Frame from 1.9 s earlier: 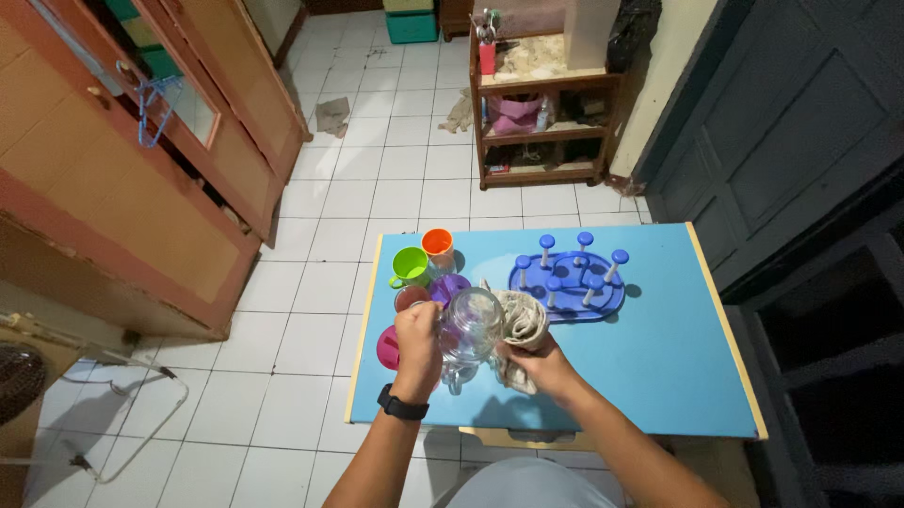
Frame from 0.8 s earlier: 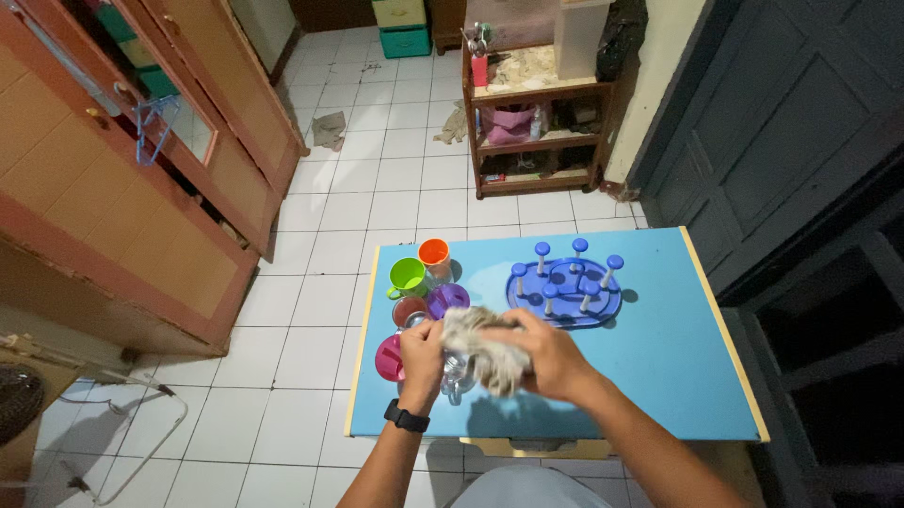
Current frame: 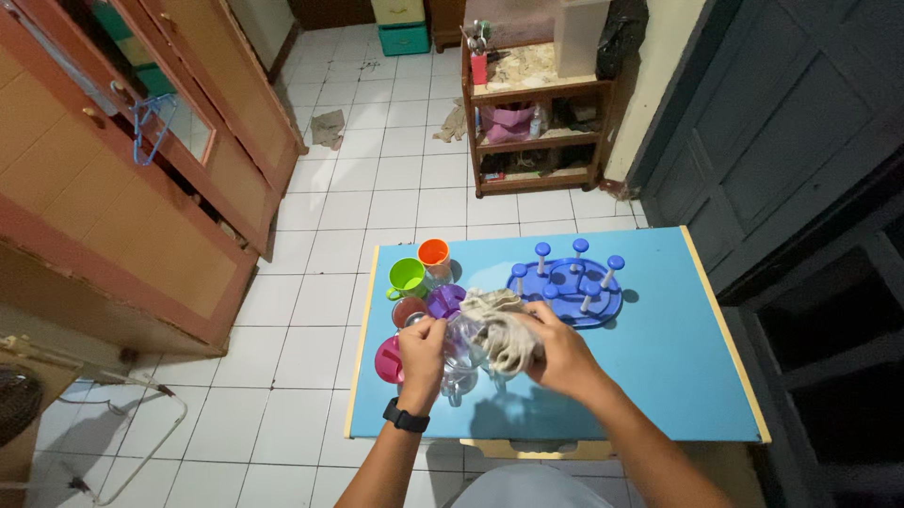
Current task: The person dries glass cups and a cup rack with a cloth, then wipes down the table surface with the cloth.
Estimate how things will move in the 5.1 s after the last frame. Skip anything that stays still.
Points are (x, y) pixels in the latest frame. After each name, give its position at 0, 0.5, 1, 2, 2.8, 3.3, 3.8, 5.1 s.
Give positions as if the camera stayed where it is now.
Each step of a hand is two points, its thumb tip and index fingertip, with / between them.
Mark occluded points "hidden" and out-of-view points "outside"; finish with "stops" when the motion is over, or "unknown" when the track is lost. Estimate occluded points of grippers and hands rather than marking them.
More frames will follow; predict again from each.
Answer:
clear glass mug: (472, 336) (470, 340) (504, 363) (486, 338) (481, 332) (473, 333) (472, 325) (513, 357)
beige checked cloth: (501, 332) (484, 364) (512, 350) (507, 330) (497, 328) (494, 342) (520, 338) (536, 345)
left hand: (443, 322)/(440, 346) (442, 324)/(431, 344) (487, 367)/(464, 376) (454, 310)/(457, 328) (450, 312)/(456, 329) (440, 306)/(445, 312) (429, 314)/(431, 321) (500, 352)/(476, 367)
right hand: (511, 361)/(497, 316) (503, 395)/(486, 346) (530, 339)/(491, 356) (500, 357)/(511, 309) (498, 361)/(502, 310) (490, 376)/(498, 322) (499, 358)/(510, 325) (522, 365)/(518, 341)

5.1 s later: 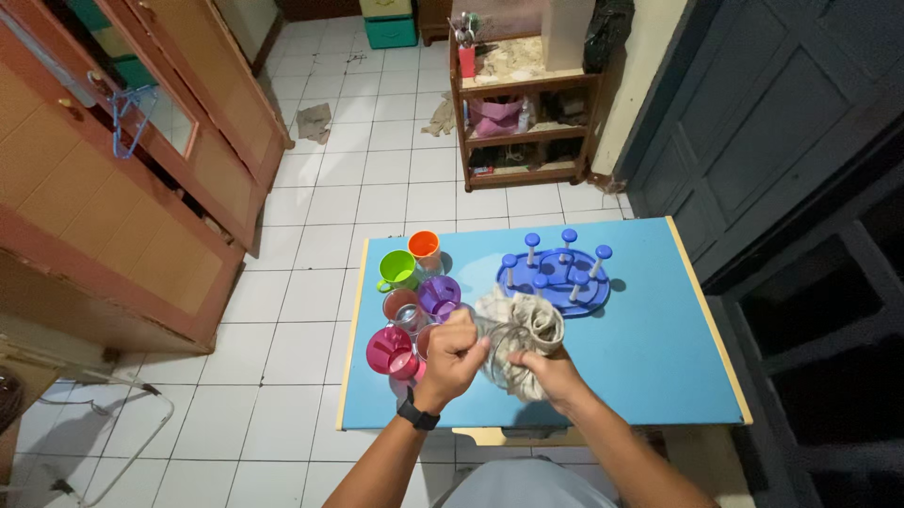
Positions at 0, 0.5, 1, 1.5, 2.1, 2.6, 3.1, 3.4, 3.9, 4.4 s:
clear glass mug: (503, 346) (496, 318) (467, 322) (459, 312) (463, 323) (468, 321) (463, 315) (470, 321) (469, 337) (470, 333)
beige checked cloth: (525, 333) (542, 327) (490, 329) (474, 362) (508, 317) (521, 312) (513, 335) (527, 319) (493, 336) (498, 327)
left hand: (490, 340)/(467, 356) (460, 303)/(462, 326) (438, 302)/(444, 310) (425, 300)/(433, 306) (424, 312)/(432, 315) (428, 308)/(427, 325) (425, 310)/(427, 325) (430, 311)/(431, 329) (447, 319)/(444, 340) (446, 316)/(434, 337)
right hand: (512, 353)/(508, 330) (521, 332)/(531, 315) (485, 353)/(489, 312) (475, 384)/(468, 350) (491, 338)/(495, 311) (508, 326)/(504, 314) (495, 349)/(498, 328) (504, 338)/(510, 314) (511, 374)/(491, 317) (514, 362)/(492, 306)

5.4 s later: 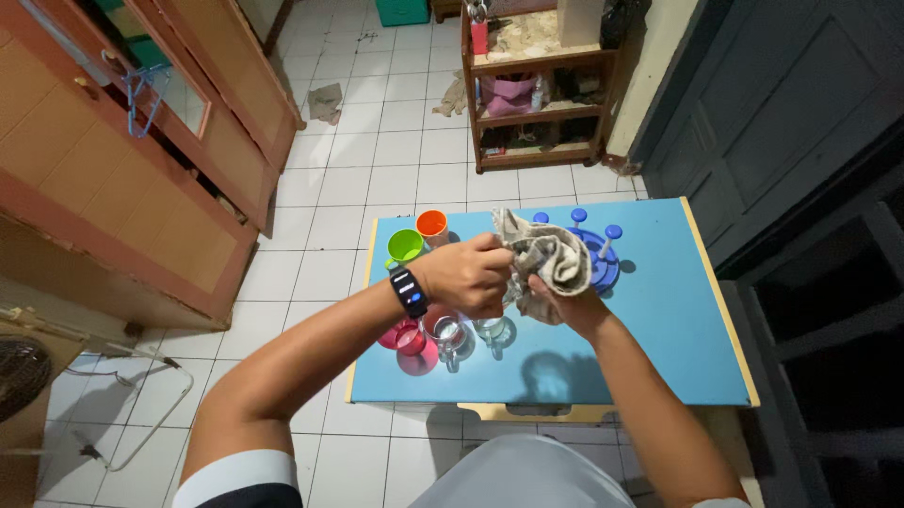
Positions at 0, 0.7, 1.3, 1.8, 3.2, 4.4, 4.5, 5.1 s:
clear glass mug: (514, 271) (529, 246) (501, 252) (473, 279) (502, 302) (483, 305) (480, 284) (483, 290)
beige checked cloth: (545, 262) (570, 260) (514, 307) (516, 290) (545, 299) (505, 305) (496, 329) (507, 295)
left hand: (496, 300)/(481, 293) (529, 266)/(503, 259) (464, 229)/(477, 246) (441, 263)/(442, 273) (480, 296)/(468, 291) (444, 278)/(446, 293) (434, 273)/(434, 292) (442, 276)/(442, 292)
right hand: (526, 275)/(527, 254) (553, 276)/(560, 251) (518, 318)/(516, 288) (507, 326)/(515, 269) (551, 307)/(525, 301) (497, 329)/(507, 286) (490, 356)/(491, 312) (495, 318)/(509, 272)

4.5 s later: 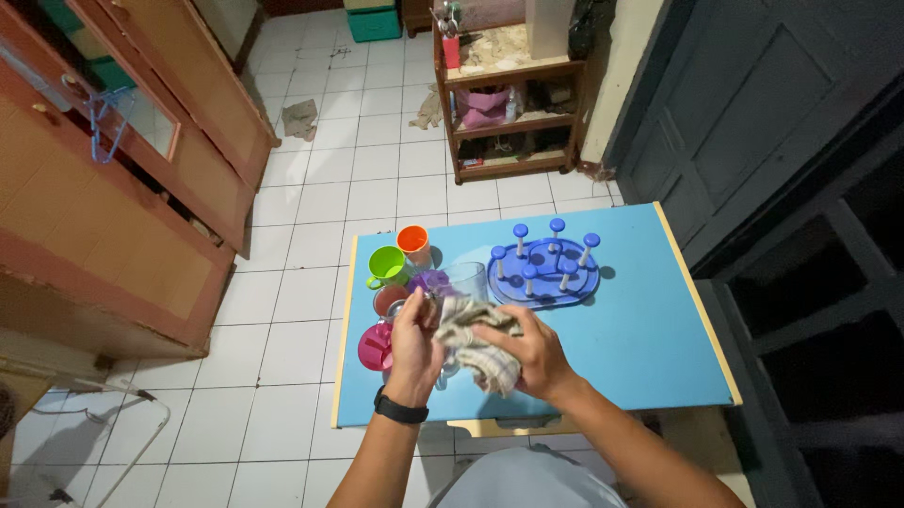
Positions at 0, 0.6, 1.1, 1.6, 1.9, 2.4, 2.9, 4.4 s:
clear glass mug: (463, 298) (467, 304) (468, 293) (466, 297) (486, 315) (496, 294) (479, 309) (464, 317)
beige checked cloth: (482, 343) (491, 307) (513, 305) (511, 315) (521, 303) (542, 289) (528, 324) (482, 317)
left hand: (417, 289)/(418, 307) (426, 291)/(426, 307) (425, 291)/(427, 303) (432, 293)/(422, 320) (470, 317)/(443, 330) (474, 299)/(458, 293) (441, 297)/(442, 311) (432, 294)/(441, 301)
right hand: (477, 370)/(476, 326) (480, 331)/(492, 285) (494, 323)/(505, 286) (501, 317)/(492, 312) (516, 315)/(503, 309) (525, 313)/(526, 292) (502, 344)/(514, 305) (479, 338)/(483, 297)

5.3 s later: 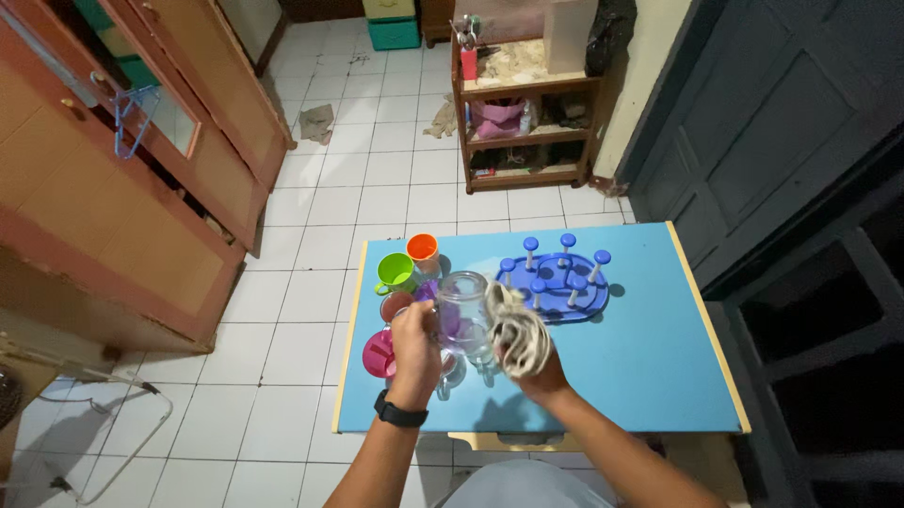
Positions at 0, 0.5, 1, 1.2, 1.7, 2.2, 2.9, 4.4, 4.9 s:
clear glass mug: (463, 310) (496, 340) (489, 323) (489, 322) (472, 309) (469, 309) (477, 321) (509, 344) (501, 321)
beige checked cloth: (517, 332) (515, 330) (548, 312) (539, 333) (488, 353) (515, 328) (534, 313) (522, 347) (549, 314)
left hand: (425, 300)/(427, 317) (471, 332)/(446, 344) (450, 296)/(461, 312) (443, 292)/(446, 313) (434, 295)/(433, 309) (421, 298)/(426, 302) (439, 308)/(433, 331) (488, 346)/(462, 345) (456, 302)/(467, 309)
right hand: (492, 344)/(495, 322) (527, 317)/(487, 340) (518, 345)/(511, 322) (505, 350)/(508, 331) (478, 378)/(482, 334) (491, 343)/(502, 320) (533, 315)/(510, 320) (550, 330)/(489, 342) (536, 356)/(526, 321)

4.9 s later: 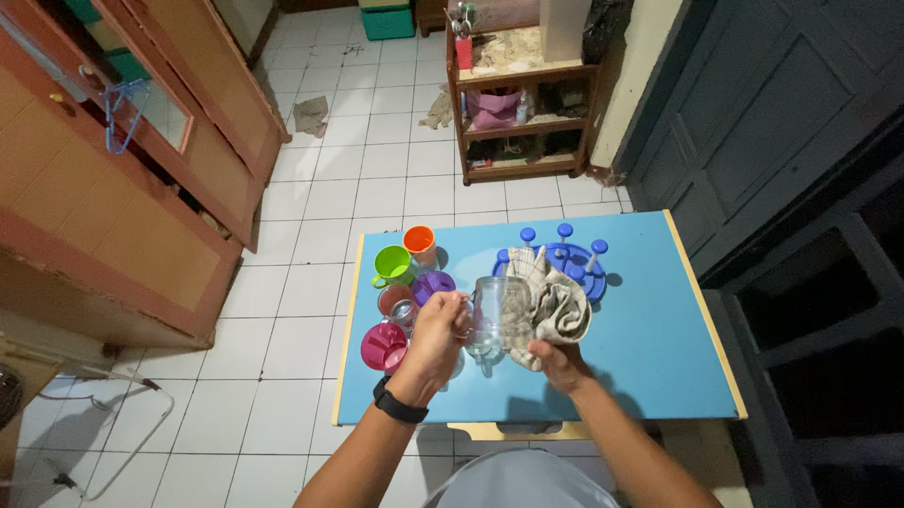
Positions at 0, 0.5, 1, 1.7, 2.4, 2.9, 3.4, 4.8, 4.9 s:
clear glass mug: (499, 313) (479, 310) (464, 311) (482, 277) (504, 314) (517, 336) (481, 307) (443, 303) (453, 314)
beige checked cloth: (547, 306) (517, 330) (483, 324) (545, 289) (527, 276) (526, 309) (529, 311) (476, 329) (477, 311)
left hand: (454, 294)/(465, 302) (447, 290)/(436, 301) (440, 296)/(425, 299) (481, 308)/(476, 300) (515, 330)/(511, 328) (509, 335)/(517, 309) (438, 292)/(441, 309) (400, 299)/(402, 313) (416, 301)/(415, 319)
right hand: (534, 347)/(524, 313) (503, 358)/(507, 306) (483, 357)/(485, 308) (522, 299)/(523, 286) (530, 292)/(512, 292) (539, 325)/(501, 322) (499, 330)/(511, 301) (467, 358)/(471, 313) (476, 336)/(479, 291)

